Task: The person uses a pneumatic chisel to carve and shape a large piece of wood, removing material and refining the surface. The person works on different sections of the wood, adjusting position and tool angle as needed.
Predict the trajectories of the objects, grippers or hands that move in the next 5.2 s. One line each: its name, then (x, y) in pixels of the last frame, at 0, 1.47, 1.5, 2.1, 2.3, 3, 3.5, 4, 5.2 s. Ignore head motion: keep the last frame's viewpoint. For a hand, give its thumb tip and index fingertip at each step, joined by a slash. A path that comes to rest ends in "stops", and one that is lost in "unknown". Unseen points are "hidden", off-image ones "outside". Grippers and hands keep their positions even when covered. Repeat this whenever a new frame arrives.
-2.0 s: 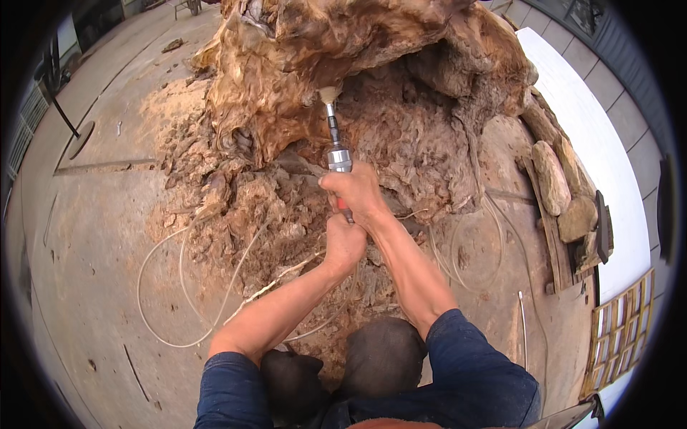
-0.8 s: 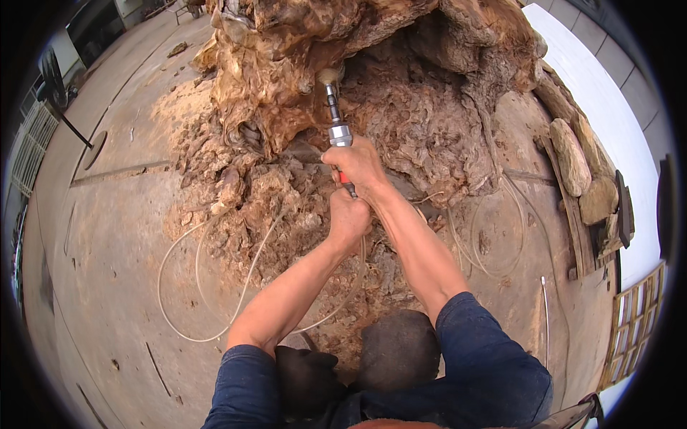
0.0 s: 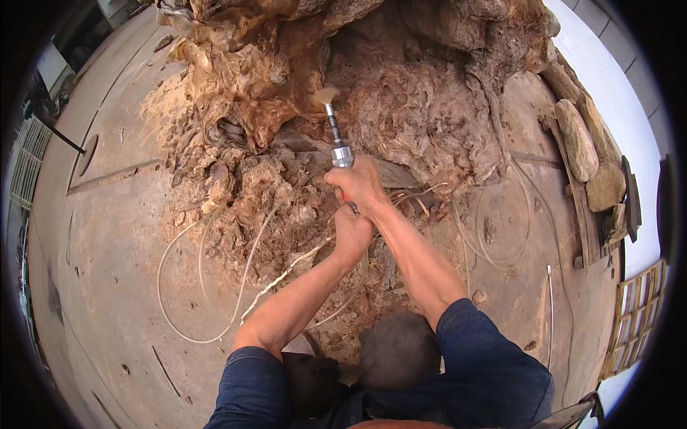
pneumatic grinder with brush tip: (342, 157) (328, 132) (329, 134) (335, 149) (341, 143) (344, 153) (336, 161) (337, 163) (328, 156)
left hand: (372, 203)/(374, 211) (324, 134)/(331, 137) (324, 135)/(332, 139) (330, 149)/(339, 153) (336, 144)/(343, 149) (337, 155)/(345, 160) (329, 159)/(338, 160) (330, 163)/(339, 164) (321, 156)/(331, 158)
right hand: (330, 174)/(338, 173) (320, 142)/(321, 152) (320, 144)/(321, 154) (327, 156)/(329, 168) (331, 150)/(333, 163) (332, 158)/(332, 170) (328, 164)/(328, 174) (330, 168)/(330, 178) (321, 161)/(321, 175)

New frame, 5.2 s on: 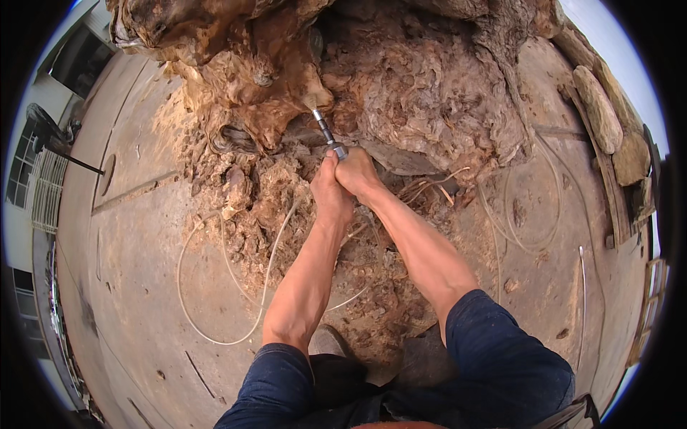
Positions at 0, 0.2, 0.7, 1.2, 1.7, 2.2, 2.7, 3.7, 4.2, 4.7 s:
pneumatic grinder with brush tip: (337, 152) (340, 157) (335, 162) (327, 123) (336, 138) (337, 147) (336, 121) (324, 108) (322, 115) (329, 128)
left hand: (329, 153)/(341, 154) (331, 156)/(341, 157) (329, 163)/(340, 166) (319, 121)/(329, 124) (324, 138)/(336, 136) (328, 149)/(341, 149) (329, 120)/(336, 122) (317, 106)/(326, 111) (309, 114)/(320, 116) (315, 129)/(329, 129)
right hand: (331, 159)/(333, 173) (332, 162)/(333, 175) (330, 170)/(332, 182) (317, 128)/(320, 141) (328, 147)/(335, 158) (332, 158)/(339, 168) (324, 126)/(325, 138) (314, 116)/(312, 129) (312, 127)/(311, 136) (322, 139)/(325, 151)

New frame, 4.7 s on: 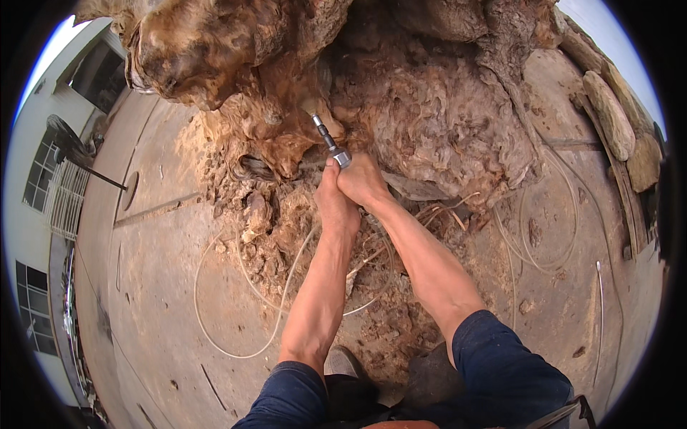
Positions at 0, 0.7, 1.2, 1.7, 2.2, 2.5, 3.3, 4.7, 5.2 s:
pneumatic grinder with brush tip: (341, 159) (352, 165) (335, 160) (350, 182) (337, 157) (325, 158) (334, 166) (327, 163) (326, 174)
left hand: (327, 160)/(341, 159) (341, 164)/(351, 165) (324, 159)/(334, 160) (341, 182)/(355, 182) (326, 155)/(336, 156) (313, 156)/(323, 156) (319, 166)/(332, 165) (313, 165)/(327, 163) (312, 175)/(330, 174)
right hand: (335, 169)/(338, 181) (342, 172)/(344, 183) (327, 168)/(329, 181) (344, 188)/(351, 198) (327, 166)/(327, 176) (315, 166)/(314, 177) (326, 177)/(327, 186) (321, 174)/(323, 181) (321, 184)/(326, 188)

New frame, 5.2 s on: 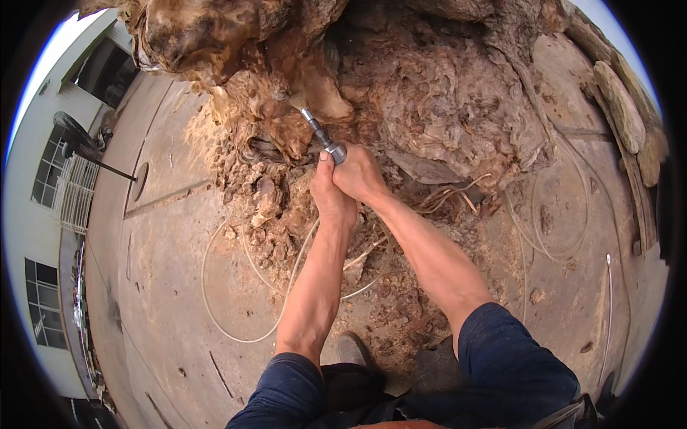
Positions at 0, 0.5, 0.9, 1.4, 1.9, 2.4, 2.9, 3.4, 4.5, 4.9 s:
pneumatic grinder with brush tip: (335, 153) (342, 159) (348, 156) (332, 159) (336, 166) (344, 171) (350, 160) (347, 168) (371, 153) (416, 149)
left hand: (321, 153)/(339, 153) (328, 159)/(343, 157) (336, 154)/(347, 155) (321, 155)/(331, 155) (325, 161)/(338, 161) (334, 164)/(346, 160) (338, 156)/(349, 156) (333, 163)/(346, 162) (370, 246)/(370, 243) (417, 247)/(411, 222)
right hand: (330, 164)/(335, 167) (339, 165)/(341, 170) (341, 165)/(342, 166) (326, 166)/(328, 172) (329, 172)/(332, 177) (337, 175)/(343, 176) (342, 167)/(345, 171) (338, 174)/(342, 176) (370, 180)/(376, 173) (406, 170)/(411, 165)

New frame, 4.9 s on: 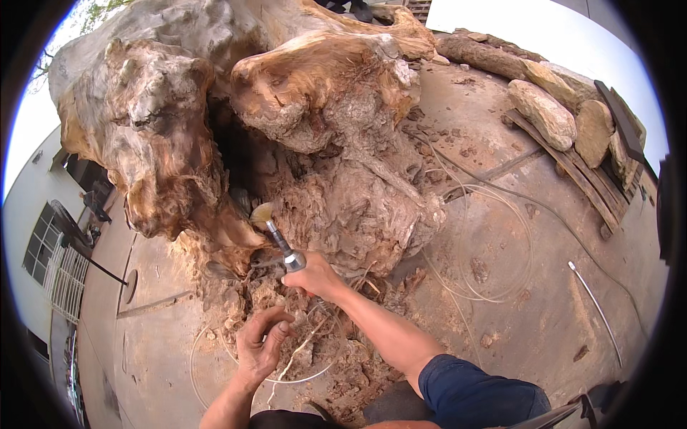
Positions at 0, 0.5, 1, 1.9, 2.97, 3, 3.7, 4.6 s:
pneumatic grinder with brush tip: (293, 262) (342, 247) (346, 291) (305, 299) (276, 296) (275, 297) (249, 288) (241, 274)
left hand: (287, 325)/(284, 310) (284, 300)/(266, 261) (222, 279)/(204, 261) (288, 327)/(289, 322) (277, 318)/(302, 307) (273, 316)/(298, 304) (239, 307)/(255, 284) (234, 290)/(247, 271)
right hand: (287, 277)/(293, 273) (323, 265)/(336, 264) (331, 305)/(342, 301) (300, 316)/(307, 311) (276, 312)/(283, 307) (277, 311)/(283, 306) (245, 298)/(255, 293) (234, 285)/(241, 284)

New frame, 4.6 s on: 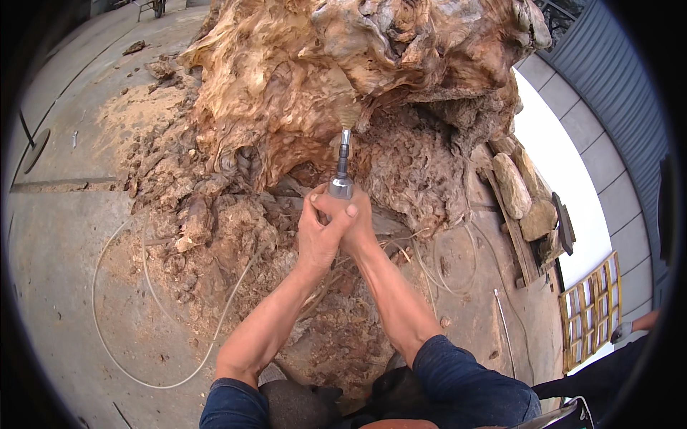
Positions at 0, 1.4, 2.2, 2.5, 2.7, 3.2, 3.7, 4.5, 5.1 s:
pneumatic grinder with brush tip: (341, 189) (337, 199) (340, 205) (339, 194) (329, 170) (331, 208) (331, 194) (341, 200) (327, 193)
left hand: (353, 208)/(327, 186) (350, 218)/(329, 199) (349, 220)/(332, 208) (352, 211)/(330, 194) (340, 185)/(321, 172) (344, 223)/(329, 212) (344, 209)/(323, 193) (352, 213)/(330, 199) (332, 204)/(318, 187)
right hand: (319, 199)/(319, 201) (318, 210)/(323, 212) (322, 219)/(325, 219) (322, 208)/(323, 208) (312, 185)/(314, 188) (323, 225)/(326, 225) (316, 210)/(318, 208) (326, 208)/(329, 209) (311, 205)/(316, 201)

